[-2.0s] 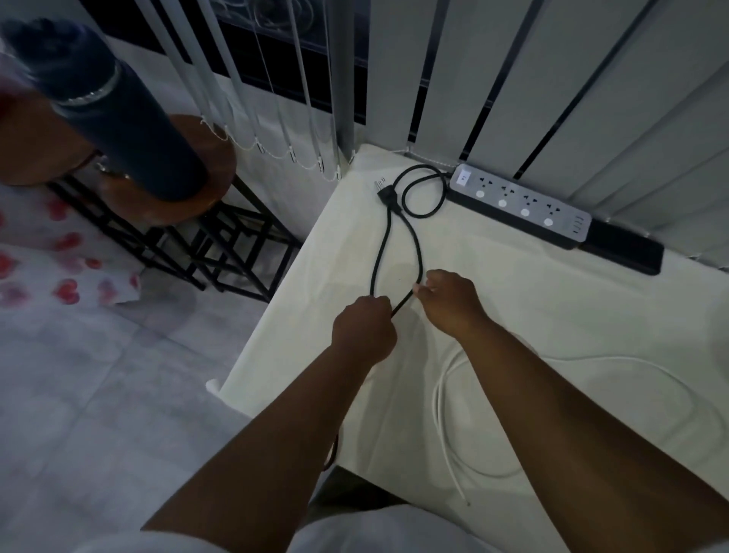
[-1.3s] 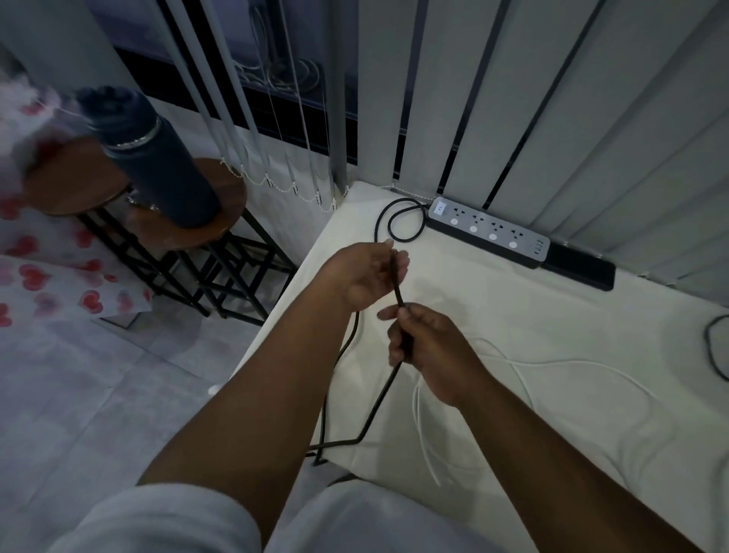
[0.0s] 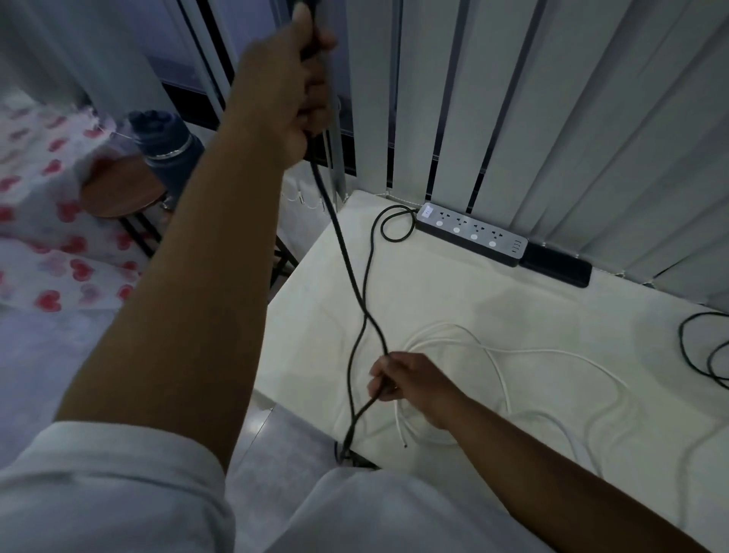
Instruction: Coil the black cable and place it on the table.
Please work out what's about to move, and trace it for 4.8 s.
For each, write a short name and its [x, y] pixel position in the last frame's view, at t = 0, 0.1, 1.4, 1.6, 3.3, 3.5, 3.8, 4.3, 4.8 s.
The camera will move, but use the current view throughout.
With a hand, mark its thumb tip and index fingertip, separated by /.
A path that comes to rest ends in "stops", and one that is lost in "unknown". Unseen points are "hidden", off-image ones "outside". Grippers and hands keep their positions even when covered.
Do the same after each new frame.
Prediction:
black power cable with plug: [364, 310] [375, 277] [352, 312] [369, 308] [353, 338] [357, 297] [375, 254] [359, 256] [410, 279]
left hand: [311, 38]/[334, 65] [319, 97]/[341, 126] [326, 152]/[340, 178] [348, 184]/[355, 212] unknown
right hand: [384, 352]/[374, 369] [412, 319]/[399, 333] [397, 382]/[396, 404] [428, 334]/[420, 355] [504, 392]/[509, 389] [523, 358]/[509, 338] [379, 339]/[376, 330] [438, 343]/[444, 376] [435, 280]/[421, 266]

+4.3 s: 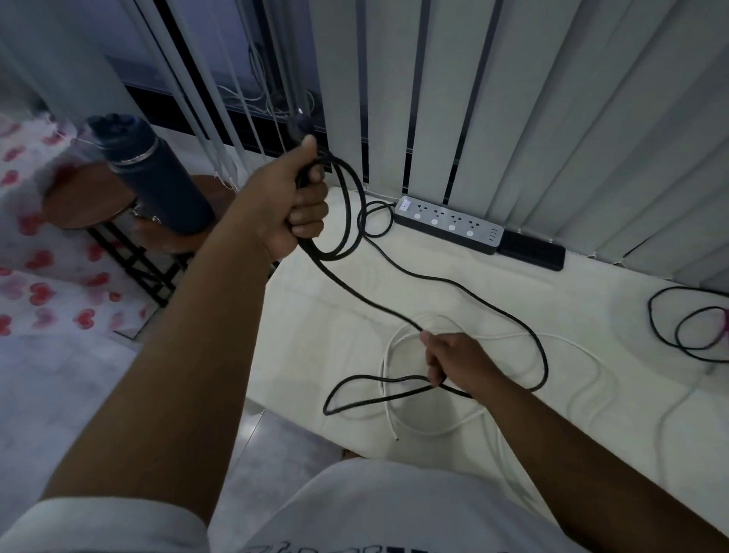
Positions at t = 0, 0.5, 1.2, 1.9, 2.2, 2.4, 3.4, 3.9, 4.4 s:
black power cable with plug: [336, 253] [388, 273] [373, 243] [299, 213] [360, 234] [354, 248] [300, 202] [384, 254] [314, 216]
left hand: [315, 139]/[317, 179] [373, 211]/[386, 241] [339, 182]/[347, 208] [249, 118]/[250, 148] [330, 148]/[330, 179] [336, 152]/[335, 183] [257, 97]/[262, 131] [371, 178]/[374, 206] [276, 141]/[286, 166]
right hand: [421, 334]/[429, 366] [413, 273]/[398, 259] [405, 302]/[441, 265] [531, 321]/[545, 303] [448, 334]/[408, 300] [440, 271]/[428, 239] [445, 333]/[470, 374] [469, 242]/[454, 238] [475, 302]/[490, 300]

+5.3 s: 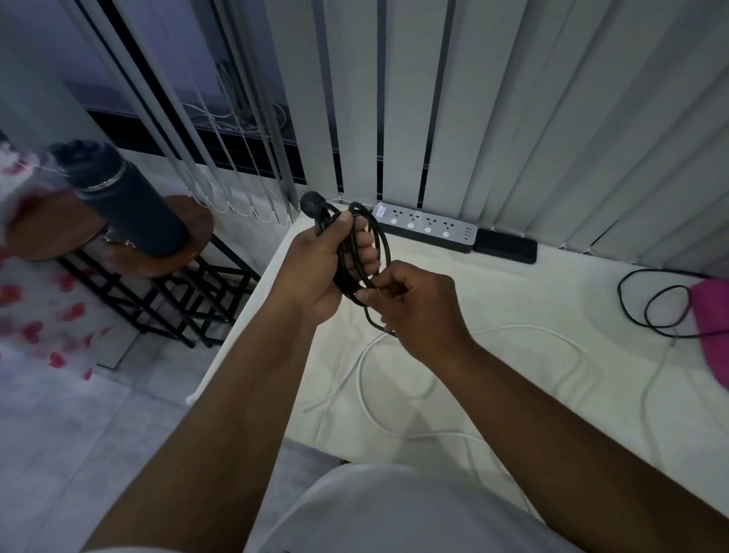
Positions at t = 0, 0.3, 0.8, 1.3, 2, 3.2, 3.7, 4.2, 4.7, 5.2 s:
black power cable with plug: [362, 257] [382, 280] [380, 291] [386, 288] [318, 223] [367, 288] [366, 290] [338, 259] [318, 241] [269, 237]
left hand: [349, 211]/[366, 225] [360, 216]/[367, 243] [349, 220]/[364, 267] [363, 228]/[369, 266] [258, 145]/[276, 188] [362, 238]/[369, 264] [370, 239]/[372, 257] [299, 219]/[309, 225] [267, 176]/[280, 211] [210, 159]/[217, 198]
right hand: [363, 290]/[377, 297] [390, 256]/[408, 239] [393, 247]/[404, 278] [395, 252]/[405, 275] [395, 386]/[399, 395] [390, 246]/[385, 257] [390, 286]/[364, 240] [380, 320]/[389, 341] [386, 345]/[404, 353] [377, 299]/[388, 299]

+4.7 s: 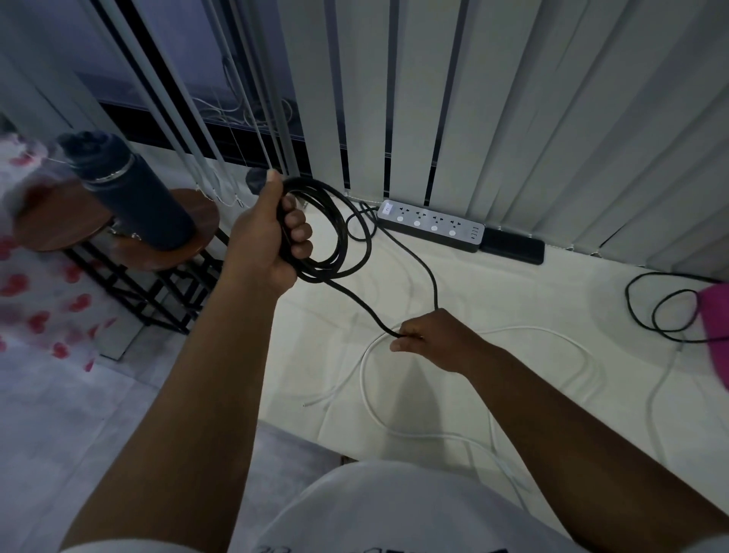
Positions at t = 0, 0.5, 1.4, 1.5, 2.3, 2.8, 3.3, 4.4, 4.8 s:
black power cable with plug: [327, 237] [278, 233] [270, 231] [271, 225] [293, 220] [300, 230] [240, 223] [310, 206] [323, 206]
left hand: [277, 171]/[290, 207] [221, 153]/[228, 193] [255, 190]/[257, 216] [247, 181]/[257, 207] [263, 186]/[265, 197] [280, 186]/[279, 208] [191, 150]/[201, 181] [312, 189]/[312, 196] [316, 173]/[319, 182]
right hand: [392, 343]/[409, 352] [384, 297]/[394, 297] [286, 177]/[295, 195] [283, 192]/[276, 197] [301, 216]/[310, 204] [303, 216]/[307, 238] [359, 272]/[370, 279] [311, 221]/[311, 206] [330, 223]/[340, 227]

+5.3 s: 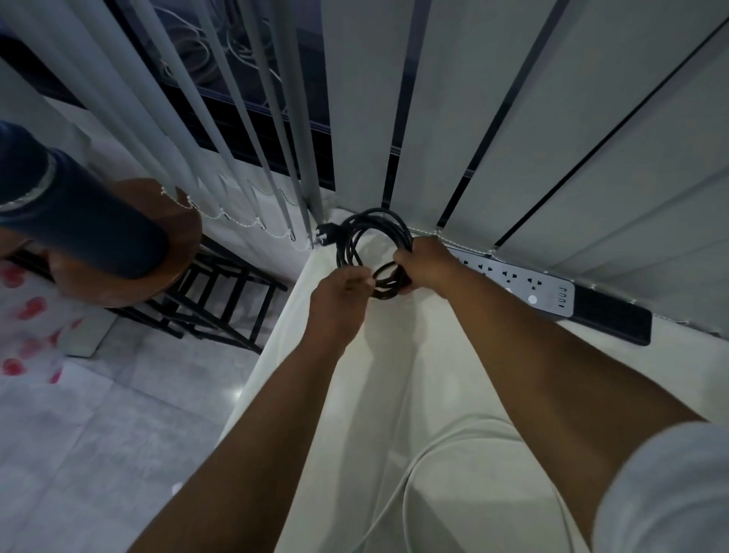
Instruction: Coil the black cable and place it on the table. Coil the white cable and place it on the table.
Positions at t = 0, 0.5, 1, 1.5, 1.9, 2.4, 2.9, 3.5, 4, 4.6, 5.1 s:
black power cable with plug: [374, 251] [378, 254] [382, 253] [383, 252] [383, 252] [382, 252] [380, 250] [380, 250] [381, 254] [396, 281] [396, 281]
white cable: [461, 439] [461, 439] [461, 439] [461, 439] [461, 439] [461, 439] [461, 439] [461, 439] [461, 439] [461, 439] [477, 460]
left hand: [367, 280]/[367, 270] [370, 269]/[351, 239] [368, 248]/[359, 232] [383, 270]/[387, 252] [376, 271]/[383, 253] [380, 273]/[385, 249] [389, 286]/[392, 257] [397, 289]/[375, 239] [394, 292]/[360, 246] [421, 371]/[394, 320] [413, 484]/[420, 469]
right hand: [399, 254]/[400, 267] [398, 250]/[420, 230] [402, 258]/[415, 254] [408, 281]/[396, 272] [413, 271]/[401, 253] [405, 266]/[397, 252] [405, 265]/[400, 248] [402, 281]/[407, 238] [403, 289]/[407, 246] [449, 371]/[456, 325] [532, 477]/[530, 449]

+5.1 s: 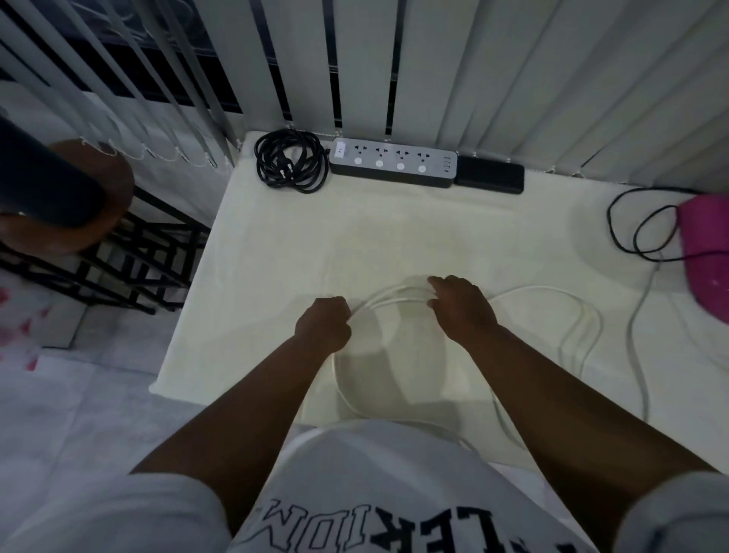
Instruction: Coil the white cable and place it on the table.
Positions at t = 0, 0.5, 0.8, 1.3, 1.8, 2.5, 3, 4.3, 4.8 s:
white cable: [416, 331] [413, 310] [418, 313] [434, 297] [430, 283] [409, 254] [401, 228] [428, 202] [381, 167]
left hand: [340, 326]/[346, 317] [350, 264]/[352, 255] [325, 207]/[339, 203] [281, 156]/[301, 148] [366, 204]/[385, 191] [428, 179]/[451, 199] [367, 93]/[383, 129] [435, 162]/[457, 189] [342, 68]/[365, 95]
right hand: [433, 301]/[432, 285] [444, 293]/[447, 299] [444, 322]/[446, 337] [480, 297]/[499, 323] [511, 225]/[487, 230] [438, 237]/[437, 287] [497, 281]/[529, 317] [448, 240]/[456, 273] [504, 286]/[503, 307]

